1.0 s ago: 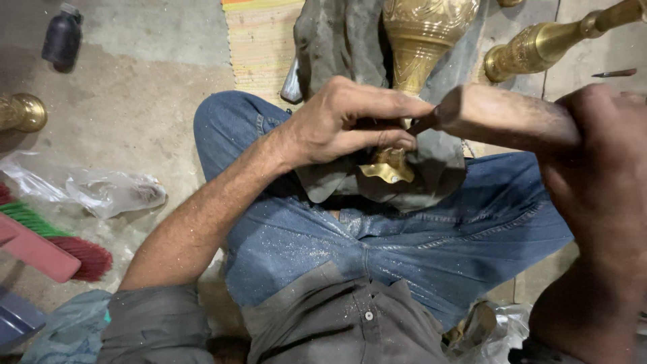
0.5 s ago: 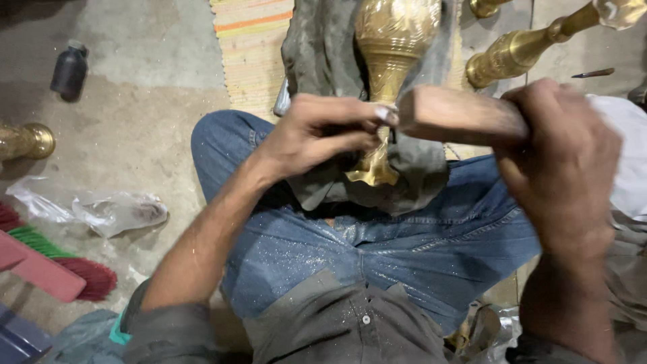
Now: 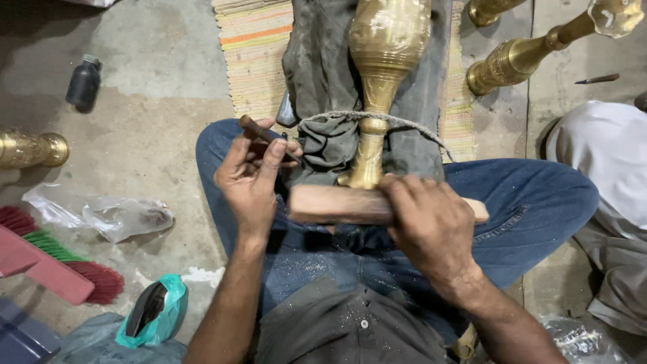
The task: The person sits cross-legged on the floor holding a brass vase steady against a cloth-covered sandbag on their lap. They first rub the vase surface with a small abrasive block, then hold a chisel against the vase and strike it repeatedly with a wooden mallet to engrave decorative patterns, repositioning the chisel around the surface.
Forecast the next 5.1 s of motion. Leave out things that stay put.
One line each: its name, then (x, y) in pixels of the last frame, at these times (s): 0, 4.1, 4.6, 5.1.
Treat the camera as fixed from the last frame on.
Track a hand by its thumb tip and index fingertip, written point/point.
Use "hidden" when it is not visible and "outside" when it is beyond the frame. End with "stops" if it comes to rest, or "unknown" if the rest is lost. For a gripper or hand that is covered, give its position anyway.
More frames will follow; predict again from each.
wooden mallet block: (384, 207) hidden hidden (401, 70)
dark metal chisel: (268, 139) hidden (335, 115) (342, 125)
left hand: (279, 142)/(271, 119) (351, 130)/(333, 104) (349, 133)/(336, 109) (353, 136)/(338, 114)

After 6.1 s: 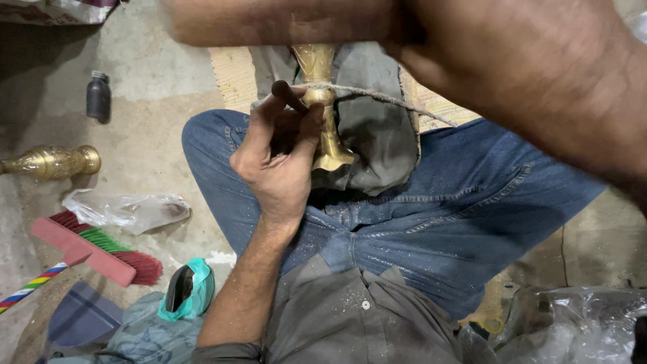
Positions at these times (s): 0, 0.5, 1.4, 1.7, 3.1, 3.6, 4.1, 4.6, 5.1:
wooden mallet block: (334, 18) (374, 48) (430, 55) (413, 56) (491, 58) (478, 57) (472, 68) (490, 57) (471, 78)
dark metal chisel: (296, 102) hidden hidden (303, 116) (331, 98) (336, 103) (326, 122) (340, 105) (288, 113)
left hand: (316, 113)/(293, 93) (319, 115)/(287, 87) (322, 120)/(298, 99) (325, 121)/(297, 103) (341, 111)/(327, 83) (346, 118)/(331, 89) (346, 119)/(329, 95) (347, 119)/(332, 96) (348, 123)/(334, 98)
right hand: (405, 44)/(420, 21) (425, 32)/outside (429, 42)/(438, 14) (434, 45)/(445, 29) (469, 69)/(489, 32) (462, 62)/(481, 27) (473, 68)/(492, 36) (478, 72)/(490, 32) (474, 84)/(483, 56)

